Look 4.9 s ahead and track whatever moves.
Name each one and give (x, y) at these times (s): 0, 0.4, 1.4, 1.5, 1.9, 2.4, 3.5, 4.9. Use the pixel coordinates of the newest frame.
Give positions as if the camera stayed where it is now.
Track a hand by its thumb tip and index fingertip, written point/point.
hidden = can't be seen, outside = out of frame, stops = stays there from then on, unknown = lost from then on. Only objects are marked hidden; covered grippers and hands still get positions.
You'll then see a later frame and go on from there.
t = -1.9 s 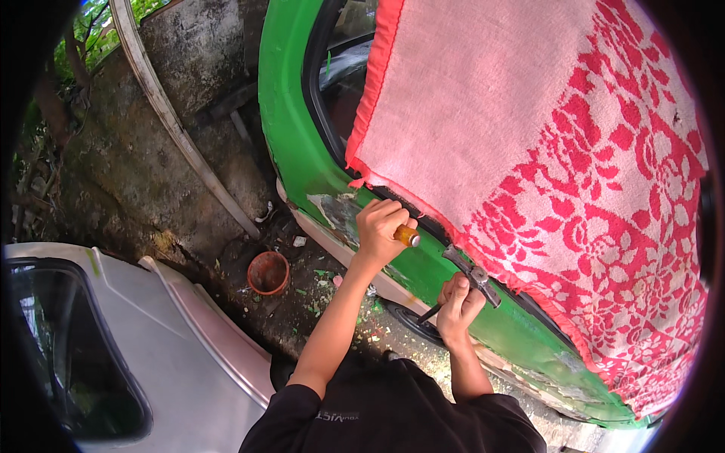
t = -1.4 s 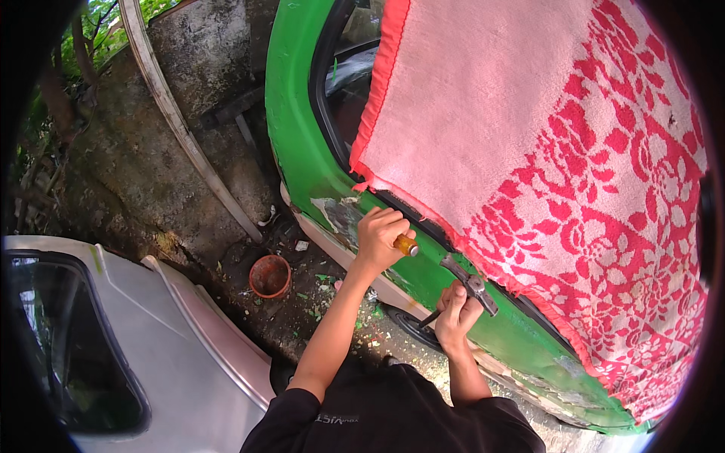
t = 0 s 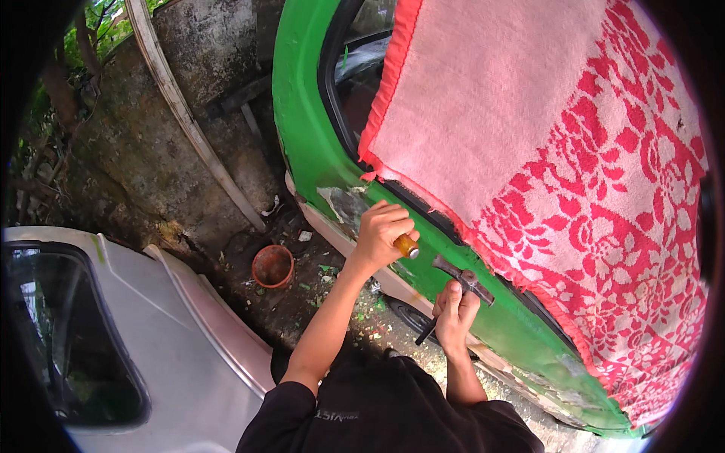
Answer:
yellow-handled screwdriver: (402, 242) (390, 235) (293, 234) (299, 237) (307, 239) (306, 236) (314, 241) (322, 245)
metal hammer with dark handle: (459, 288) (458, 283) (393, 279) (392, 279) (389, 281) (359, 275) (300, 302) (277, 333)
left hand: (414, 233)/(397, 234) (405, 220)/(388, 225) (312, 227)/(307, 229) (321, 230)/(311, 230) (332, 246)/(321, 233) (326, 236)/(322, 231) (321, 245)/(318, 238) (326, 238)/(326, 235)
right hand: (456, 281)/(447, 300) (453, 277)/(448, 292) (387, 278)/(380, 277) (388, 279)/(381, 274) (384, 282)/(375, 267) (350, 277)/(349, 261) (298, 307)/(300, 290) (281, 322)/(286, 316)

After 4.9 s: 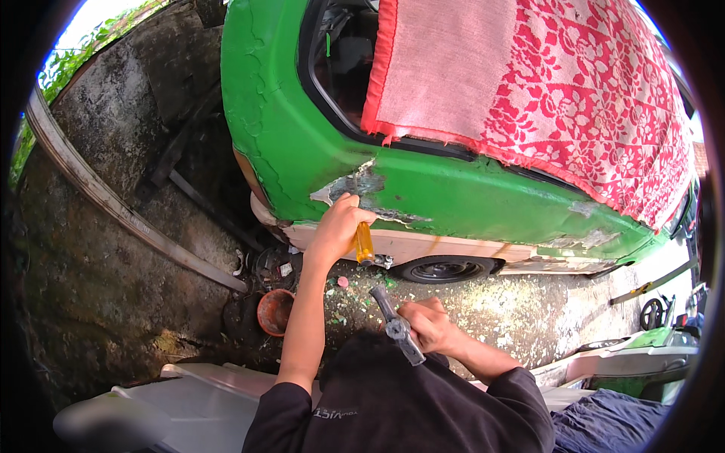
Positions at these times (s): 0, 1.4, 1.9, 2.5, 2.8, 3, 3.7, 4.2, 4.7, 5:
yellow-handled screwdriver: (362, 234) (318, 224) (395, 217) (435, 184) (435, 177) (432, 178) (429, 170) (431, 161) stops
metal hammer with dark handle: (399, 328) (426, 261) (450, 236) (485, 215) (485, 209) (490, 205) (497, 196) (500, 188) stops
left hand: (361, 227)/(362, 223) (339, 213)/(328, 211) (406, 222)/(403, 212) (438, 168)/(433, 177) (435, 158)/(432, 169) (436, 165)/(431, 171) (434, 156)/(429, 164) (435, 151)/(429, 158) stops
right hand: (394, 316)/(396, 306) (421, 266)/(421, 271) (449, 237)/(446, 248) (485, 217)/(481, 226) (486, 210)/(479, 217) (490, 207)/(482, 214) (500, 199)/(488, 208) (507, 192)/(488, 198) stops

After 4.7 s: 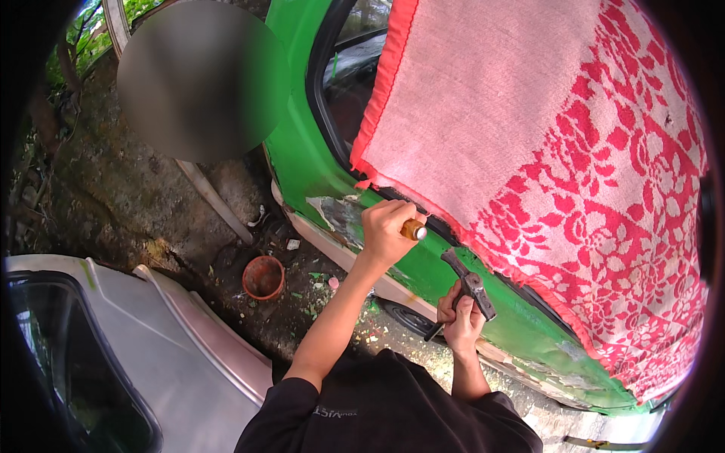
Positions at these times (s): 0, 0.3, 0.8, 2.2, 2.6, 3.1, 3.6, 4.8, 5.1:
yellow-handled screwdriver: (410, 228) (414, 230) (409, 224) (406, 232) (400, 228) (359, 217) (415, 250) (405, 230) (409, 223)
metal hammer with dark handle: (466, 290) (464, 288) (479, 280) (466, 275) (463, 271) (456, 272) (463, 275) (474, 284) (475, 282)
left hand: (422, 215)/(405, 223) (427, 218)/(409, 225) (421, 213)/(406, 220) (413, 217)/(399, 226) (412, 213)/(395, 223) (377, 205)/(363, 218) (424, 234)/(409, 241) (412, 214)/(397, 223) (415, 208)/(399, 218)
right hand: (466, 298)/(450, 292) (465, 294)/(449, 289) (476, 283)/(460, 282) (473, 278)/(453, 286) (469, 276)/(449, 283) (463, 276)/(444, 282) (468, 278)/(449, 283) (471, 288)/(452, 289) (472, 286)/(452, 288)

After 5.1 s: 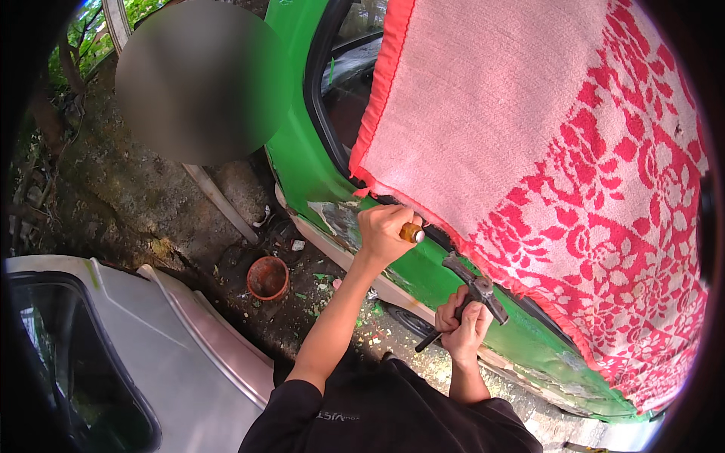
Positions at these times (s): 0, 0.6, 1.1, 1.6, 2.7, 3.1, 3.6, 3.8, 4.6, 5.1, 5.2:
yellow-handled screwdriver: (408, 231) (407, 227) (396, 225) (404, 226) (403, 246) (398, 267) (391, 274) (387, 274) (388, 267) (371, 282) (376, 279)
metal hammer with dark handle: (472, 293) (481, 278) (469, 263) (482, 270) (467, 275) (465, 287) (440, 317) (443, 346) (425, 311) stops
left hand: (415, 216)/(399, 227) (414, 213)/(398, 223) (407, 214)/(393, 221) (413, 211)/(395, 222) (413, 234)/(399, 239) (410, 258)/(396, 261) (402, 272)/(389, 268) (400, 273)/(385, 266) (398, 266)/(386, 263) (389, 283)/(373, 277) (391, 278)/(375, 272)
right hand: (470, 298)/(449, 298) (483, 279)/(458, 284) (481, 264)/(456, 274) (476, 266)/(453, 275) (481, 277)/(456, 287) (477, 290)/(453, 301) (445, 331)/(425, 331) (430, 346)/(421, 338) (425, 317)/(413, 323) (426, 307)/(413, 320) (431, 306)/(416, 319)

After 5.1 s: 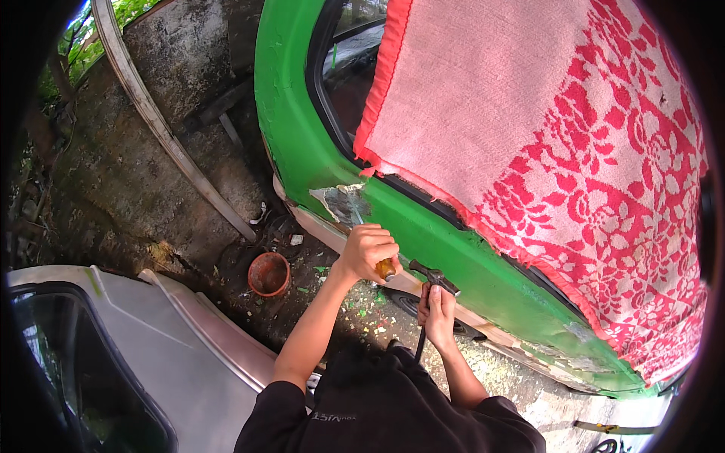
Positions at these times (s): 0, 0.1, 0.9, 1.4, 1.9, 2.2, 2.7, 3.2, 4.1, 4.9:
yellow-handled screwdriver: (381, 263) (386, 259) (347, 264) (331, 276) (317, 279) (327, 275) (341, 264) (388, 257) (376, 250) (365, 250)
metal hammer with dark handle: (433, 285) (436, 283) (393, 277) (359, 279) (335, 275) (315, 282) (265, 292) (309, 283) (304, 287) (294, 285)
left hand: (398, 262)/(382, 257) (400, 257)/(384, 252) (370, 255)/(369, 255) (355, 277)/(348, 267) (337, 273)/(332, 265) (316, 281)/(311, 272) (256, 292)/(260, 285) (307, 277)/(311, 279) (304, 285)/(307, 277) (294, 282)/(295, 268)
right hand: (437, 284)/(423, 299) (441, 283)/(427, 297) (391, 273)/(390, 269) (359, 281)/(362, 281) (346, 271)/(336, 289) (326, 268)/(318, 276) (342, 265)/(334, 261) (390, 267)/(384, 239) (384, 254)/(376, 240) (376, 257)/(369, 242)

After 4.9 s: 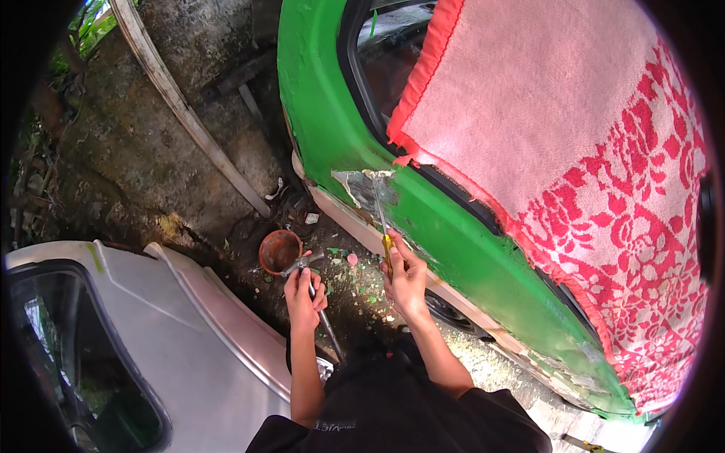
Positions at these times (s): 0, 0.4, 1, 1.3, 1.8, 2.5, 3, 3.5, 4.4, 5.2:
yellow-handled screwdriver: (386, 242) (403, 251) (403, 251) (413, 256) (401, 243) (409, 247) (402, 244) (386, 233) (419, 233) (417, 230)
metal hammer with dark handle: (306, 273) (306, 273) (309, 271) (318, 275) (312, 274) (316, 273) (304, 271) (306, 274) (316, 268) (322, 272)
left hand: (306, 270)/(309, 255) (307, 270)/(311, 255) (312, 269)/(315, 255) (319, 270)/(325, 259) (313, 268)/(320, 257) (318, 271)/(324, 260) (306, 270)/(310, 255) (306, 273)/(309, 258) (317, 263)/(324, 257) (321, 269)/(329, 261)
right hand: (398, 252)/(392, 235) (405, 255)/(401, 237) (408, 258)/(404, 240) (419, 259)/(412, 242) (414, 247)/(407, 231) (413, 249)/(407, 235) (408, 256)/(404, 241) (400, 246)/(395, 231) (428, 242)/(422, 224) (424, 235)/(418, 218)

